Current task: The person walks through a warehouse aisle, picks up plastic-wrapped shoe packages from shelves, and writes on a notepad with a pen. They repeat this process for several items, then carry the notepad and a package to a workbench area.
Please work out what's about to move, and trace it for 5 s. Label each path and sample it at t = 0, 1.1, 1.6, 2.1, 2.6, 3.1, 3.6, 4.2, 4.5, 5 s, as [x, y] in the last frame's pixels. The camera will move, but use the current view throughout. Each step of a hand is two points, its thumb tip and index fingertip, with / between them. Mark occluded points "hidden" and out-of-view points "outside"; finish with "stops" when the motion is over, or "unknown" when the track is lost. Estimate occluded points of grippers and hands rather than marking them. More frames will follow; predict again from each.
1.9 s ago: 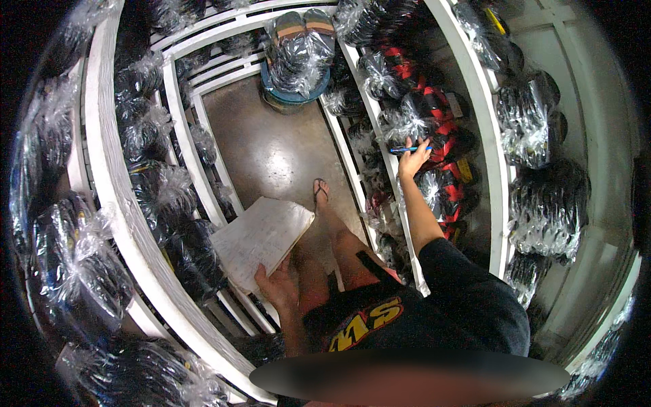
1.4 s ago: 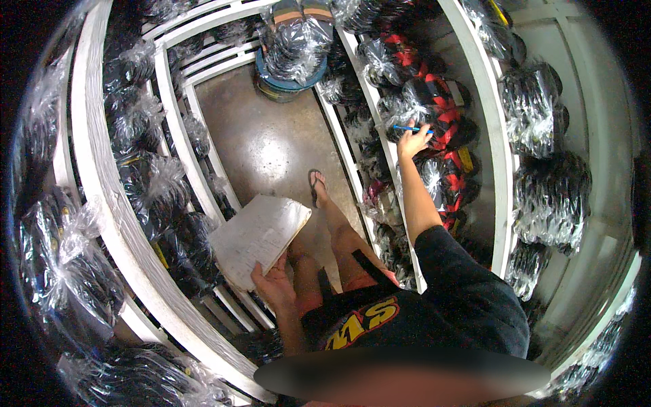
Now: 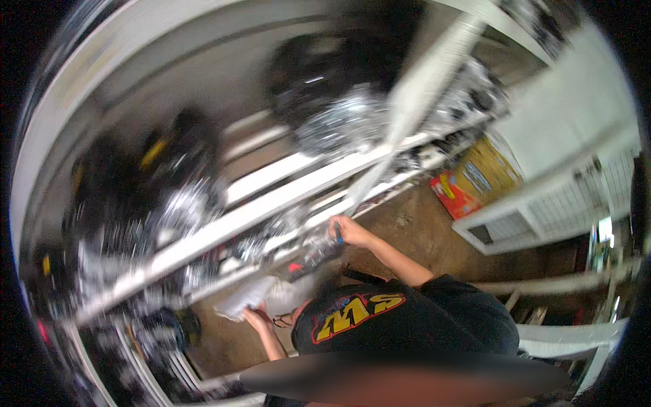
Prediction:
white paper notepad: [259, 296] [460, 168] [478, 177] [471, 205] [448, 247] [381, 310] [362, 355] [355, 339] [354, 344] [357, 353]
blue pen: [339, 234] [526, 92] [503, 122] [483, 163] [463, 188] [370, 239] [339, 314] [324, 312] [320, 312] [319, 316]
wrapped sandals with red straps: [311, 256] [510, 75] [472, 82] stops
left hand: [242, 304]/[246, 298] [457, 173]/[455, 176] [483, 192]/[475, 189] [488, 228]/[473, 222] [462, 273]/[445, 272] [418, 316]/[400, 322] [367, 345]/[346, 346] [360, 333]/[341, 331] [362, 337]/[342, 335] [365, 340]/[344, 342]
right hand: [327, 232]/[331, 232] [523, 87]/[522, 82] [496, 110]/[496, 107] [479, 179]/[468, 181] [459, 214]/[443, 218] [369, 272]/[358, 280] [349, 336]/[355, 331] [347, 334]/[345, 316] stops

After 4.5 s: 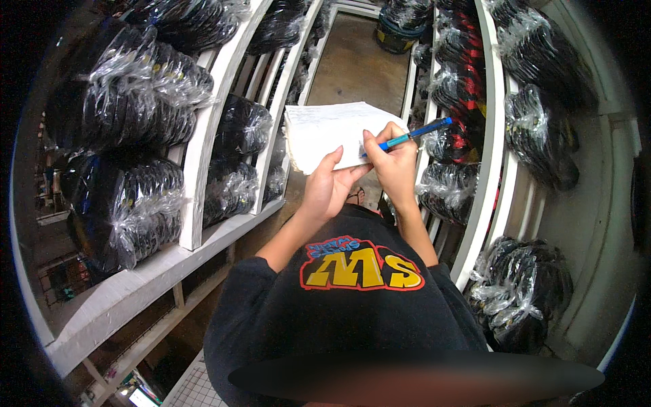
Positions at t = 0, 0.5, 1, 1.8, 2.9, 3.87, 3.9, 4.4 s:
white paper notepad: [338, 134] [330, 127] [309, 172] [289, 215] [278, 258] [358, 358] [357, 357] [354, 312]
blue pen: [409, 136] [405, 132] [408, 135] [278, 119] [309, 203] outside outside [371, 373]
wrapped black sandals with yellow label: hidden hidden hidden hidden [291, 173] outside stops
right hand: [366, 135]/[380, 151] [361, 136]/[374, 149] [363, 140]/[376, 152] [273, 117]/[276, 114] [307, 196]/[314, 195] outside outside [382, 370]/[388, 347]

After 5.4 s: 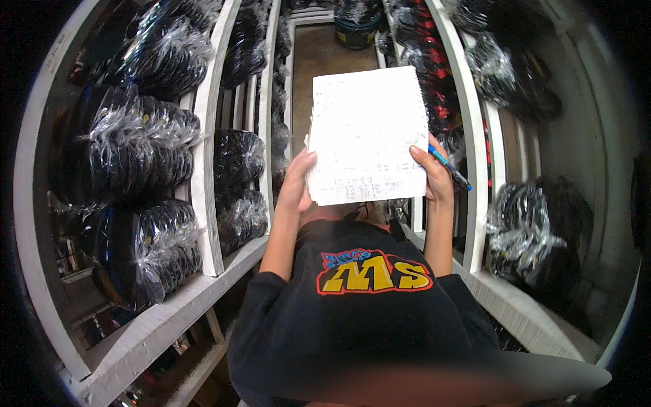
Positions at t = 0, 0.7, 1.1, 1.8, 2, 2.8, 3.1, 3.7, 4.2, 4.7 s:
white paper notepad: [367, 135] [320, 41] [298, 24] outside outside outside outside [275, 4] [280, 36] [281, 48]
blue pen: [448, 167] [391, 37] outside outside outside outside outside outside outside outside
left hand: [310, 154]/[324, 140] [296, 74]/[317, 59] [289, 42]/[303, 25] [292, 6]/outside [292, 5]/outside [291, 5]/outside [291, 4]/outside [291, 10]/[287, 4] [289, 43]/[283, 40] [295, 54]/[283, 56]
right hand: [413, 149]/[409, 131] [357, 33]/[361, 31] outside/[326, 4] outside outside outside outside outside outside outside

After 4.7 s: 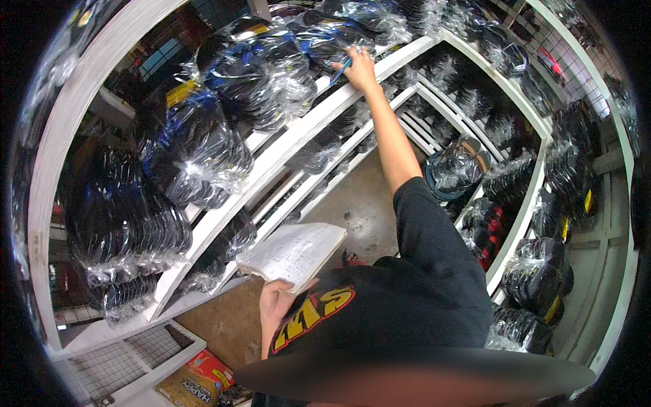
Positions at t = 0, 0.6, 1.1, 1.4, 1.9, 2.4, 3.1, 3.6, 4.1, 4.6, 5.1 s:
white paper notepad: [295, 253] [310, 256] [305, 272] [291, 251] [289, 242] [317, 209] [331, 201] [330, 205] [327, 228] [307, 225] [294, 247]
blue pen: [343, 69] [418, 136] [325, 208] [302, 204] [287, 205] [376, 161] [376, 185] [378, 188] [358, 124] [355, 145] [352, 170]
wrapped sandals with blue straps: [328, 41] [372, 75] [292, 196] [270, 193] hidden hidden hidden hidden hidden hidden hidden
left hand: [289, 287]/[293, 256] [298, 286]/[308, 262] [292, 286]/[304, 277] [277, 274]/[292, 257] [268, 268]/[285, 253] [312, 233]/[323, 210] [343, 227]/[339, 200] [346, 231]/[339, 203] [330, 254]/[328, 230] [319, 255]/[311, 229] [292, 268]/[296, 248]
right hand: [331, 59]/[344, 46] [396, 103]/[403, 97] [303, 198]/[306, 192] [282, 193]/[284, 184] [273, 200]/[272, 190] [347, 173]/[349, 184] [350, 203]/[365, 206] [351, 209]/[364, 210] [352, 122]/[357, 116] [347, 111]/[344, 104] [334, 168]/[336, 168]

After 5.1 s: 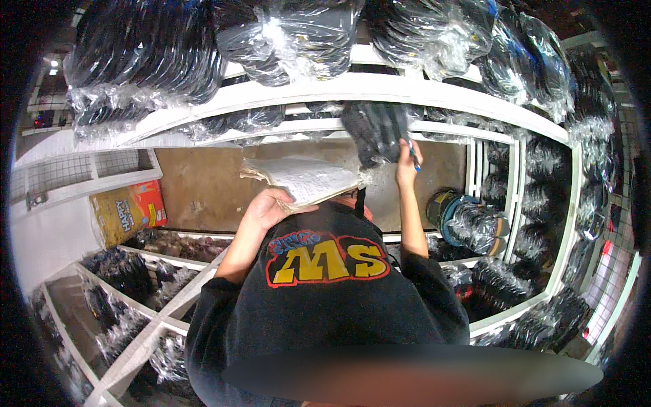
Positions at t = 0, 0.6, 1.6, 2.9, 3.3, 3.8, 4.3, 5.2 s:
white paper notepad: [308, 180] [311, 166] [389, 269] [361, 236] [379, 240] [464, 235] [541, 202] [533, 191]
blue pen: [414, 157] [376, 176] [370, 313] [380, 311] [389, 308] [470, 305] [544, 277] [544, 263]
left hand: [289, 200]/[308, 181] [268, 186]/[291, 174] [369, 238]/[384, 241] [349, 237]/[357, 234] [370, 241]/[376, 239] [461, 235]/[463, 236] [526, 223]/[531, 218] [520, 221]/[525, 206]
right hand: [402, 140]/[403, 140] [365, 161]/[354, 163] [381, 301]/[400, 303] [390, 304]/[398, 297] [397, 301]/[405, 294] [484, 292]/[483, 276] [545, 241]/[536, 255] [538, 229]/[534, 247]

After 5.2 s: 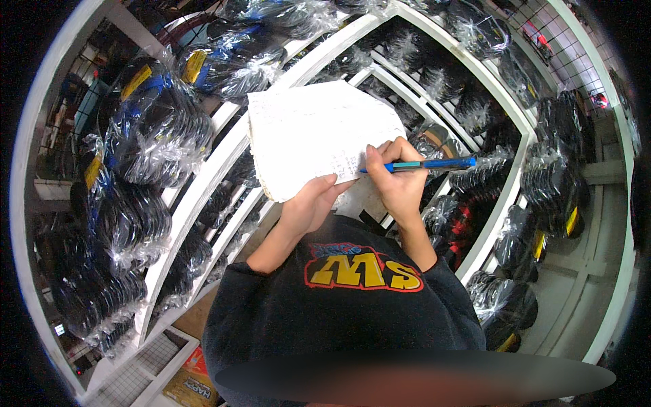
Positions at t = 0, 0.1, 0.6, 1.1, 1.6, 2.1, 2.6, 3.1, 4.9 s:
white paper notepad: [320, 136] [318, 136] [311, 149] [292, 191] [259, 232] [196, 306] [228, 314] [211, 327] [213, 326]
blue pen: [420, 165] [416, 167] [433, 168] [393, 164] [354, 201] [158, 211] [104, 194] [283, 212] [277, 208]
wrapped blue-strap sandals with yellow label: [229, 63] [229, 63] [229, 63] [229, 63] [229, 63] [229, 63] [139, 163] [305, 188] [292, 195]
left hand: [332, 178]/[340, 149] [329, 180]/[337, 151] [325, 193]/[331, 161] [306, 252]/[301, 220] [232, 292]/[236, 260] [209, 334]/[203, 328] [235, 332]/[234, 331] [213, 346]/[214, 340] [218, 349]/[218, 340]
right hand: [366, 153]/[384, 170] [364, 154]/[382, 171] [390, 153]/[399, 160] [347, 167]/[330, 158] [312, 212]/[296, 190] [136, 222]/[137, 194] [99, 215]/[101, 197] [267, 224]/[267, 211] [272, 217]/[275, 210]

